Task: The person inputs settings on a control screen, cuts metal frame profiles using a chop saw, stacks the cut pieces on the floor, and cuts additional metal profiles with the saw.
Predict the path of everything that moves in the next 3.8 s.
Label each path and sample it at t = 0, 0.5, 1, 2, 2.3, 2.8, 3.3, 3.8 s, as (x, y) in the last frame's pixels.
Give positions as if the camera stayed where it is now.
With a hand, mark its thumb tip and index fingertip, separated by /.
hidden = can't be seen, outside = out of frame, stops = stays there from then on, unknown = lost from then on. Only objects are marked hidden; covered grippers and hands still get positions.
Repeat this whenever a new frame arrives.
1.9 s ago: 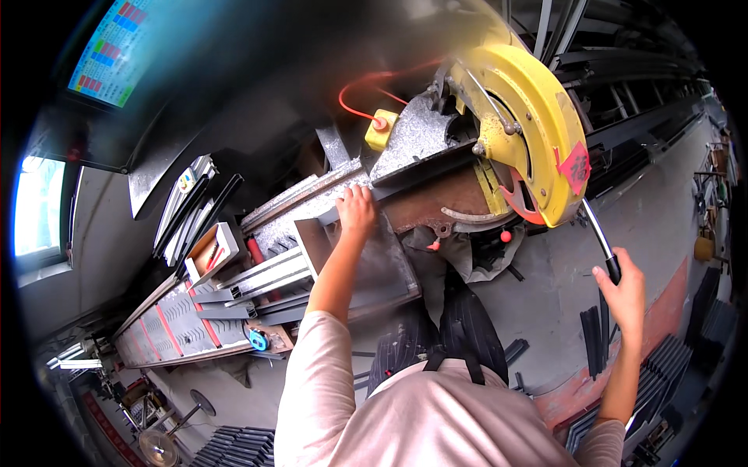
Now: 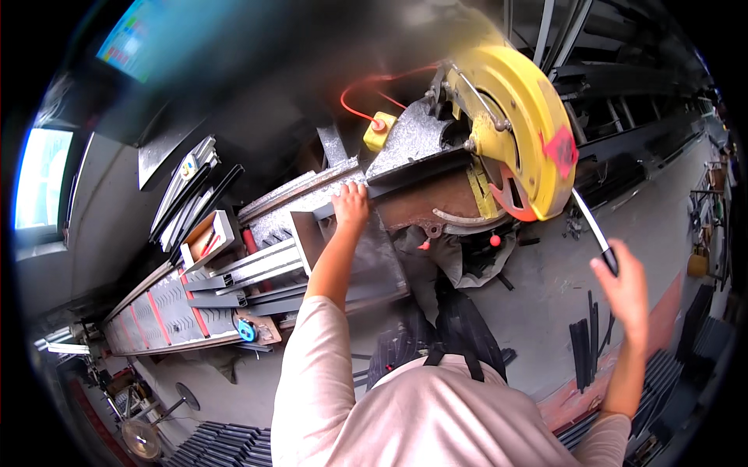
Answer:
yellow chop saw head with lever handle: (519, 132) (522, 102) (524, 71) (520, 77) (514, 75) stops
dark gray metal profile: (392, 182) (413, 301) (219, 325) (214, 316) stops
dark gray metal profile: (283, 306) (283, 306) (283, 306) (302, 310) (309, 307) (311, 322) (282, 339) (217, 369)
left hand: (369, 201)/(359, 192) (397, 320)/(387, 302) (228, 316)/(235, 321) (310, 286)/(305, 302) (307, 285)/(307, 294) (307, 305)/(312, 302) (305, 302)/(293, 301) (307, 291)/(294, 283)

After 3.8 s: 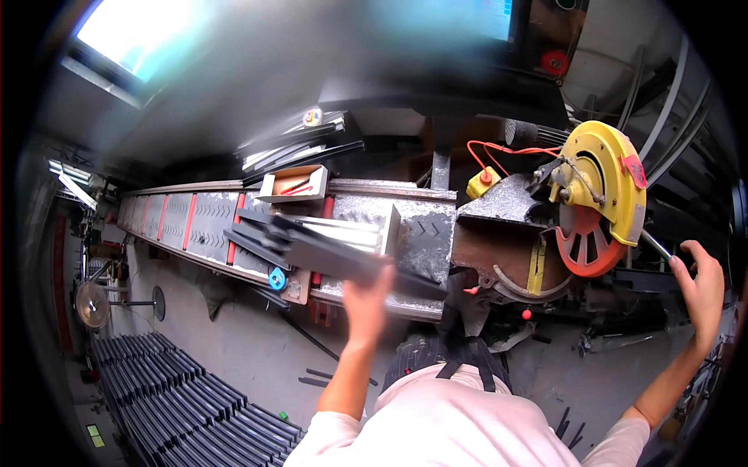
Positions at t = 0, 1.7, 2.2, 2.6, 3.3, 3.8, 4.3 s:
yellow chop saw head with lever handle: (603, 189) (604, 194) (604, 194) (604, 194) (602, 197) (583, 224) (575, 246)
dark gray metal profile: (360, 269) (475, 267) (462, 225) (478, 223) stops
left hand: (390, 268)/(378, 257) (449, 264)/(452, 249) (438, 231)/(437, 230) (436, 229)/(436, 224) (445, 233)/(443, 226) (440, 229)/(438, 224) (444, 233)/(444, 226)
right hand: (678, 261)/(688, 250) (501, 290)/(503, 280) (484, 260)/(487, 247) (518, 290)/(523, 281) (673, 278)/(678, 285) (610, 347)/(626, 335) (570, 361)/(578, 363)

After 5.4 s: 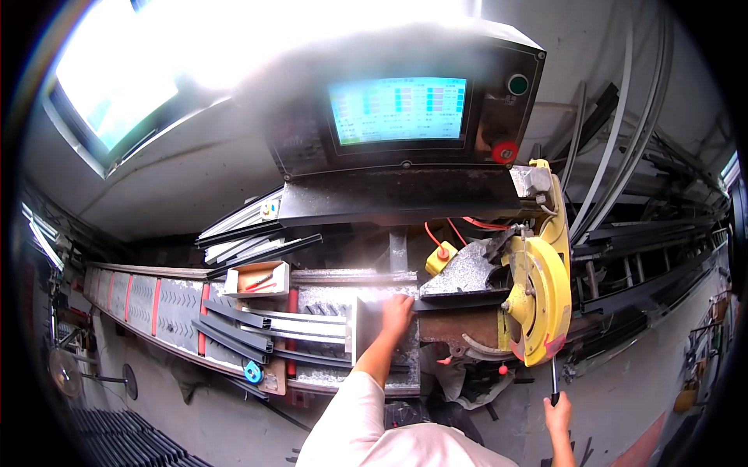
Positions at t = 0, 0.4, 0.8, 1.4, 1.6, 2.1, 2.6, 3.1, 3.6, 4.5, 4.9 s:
yellow chop saw head with lever handle: (538, 299) (535, 299) (535, 302) (553, 247) (555, 243) (560, 236) (565, 232) (563, 240) (561, 240) (559, 244) (567, 234)
dark gray metal profile: (437, 304) (437, 304) (438, 303) (435, 304) (448, 331) (334, 311) (221, 333) (235, 326) (233, 334) stops
dark gray metal profile: (332, 362) (332, 362) (332, 362) (332, 362) (332, 362) (332, 362) (332, 362) (332, 362) (333, 366) (344, 369) (351, 368)
left hand: (413, 312)/(411, 302) (412, 312)/(412, 301) (413, 312)/(413, 300) (409, 314)/(408, 306) (418, 348)/(418, 333) (356, 376)/(338, 370) (250, 333)/(243, 342) (250, 315)/(242, 326) (344, 372)/(340, 357) (339, 369)/(339, 367) (354, 366)/(355, 363)
right hand: (546, 401)/(555, 401) (540, 400)/(549, 400) (534, 398)/(543, 398) (627, 316)/(639, 308) (631, 310)/(643, 301) (643, 291)/(654, 289) (647, 281)/(657, 280) (641, 299)/(653, 296) (640, 296)/(653, 291) (638, 296)/(652, 291) (653, 278)/(660, 274)

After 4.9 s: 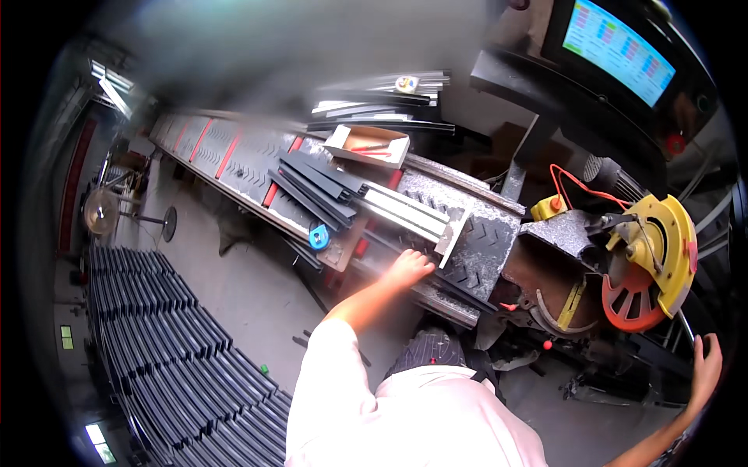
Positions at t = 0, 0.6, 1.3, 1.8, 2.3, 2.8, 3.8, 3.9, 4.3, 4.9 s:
yellow chop saw head with lever handle: (654, 257) (652, 257) (654, 257) (658, 257) (663, 258) (658, 258) (662, 261) (658, 264) (618, 296) (611, 296)
dark gray metal profile: (425, 273) (467, 327) (516, 266) (521, 261) (521, 258) (521, 255) (527, 247) stops
left hand: (423, 274)/(426, 270) (456, 331)/(461, 323) (516, 267)/(517, 263) (508, 260)/(507, 245) (504, 252)/(500, 240) (510, 257)/(508, 241) (508, 249)/(503, 237) stops
right hand: (701, 342)/(705, 344) (701, 340)/(706, 341) (700, 342)/(706, 343) (700, 343)/(705, 344) (699, 341)/(704, 346) (698, 346)/(703, 347) (690, 345)/(696, 355) (676, 361)/(682, 371) (586, 402)/(593, 408) (576, 399)/(580, 406)

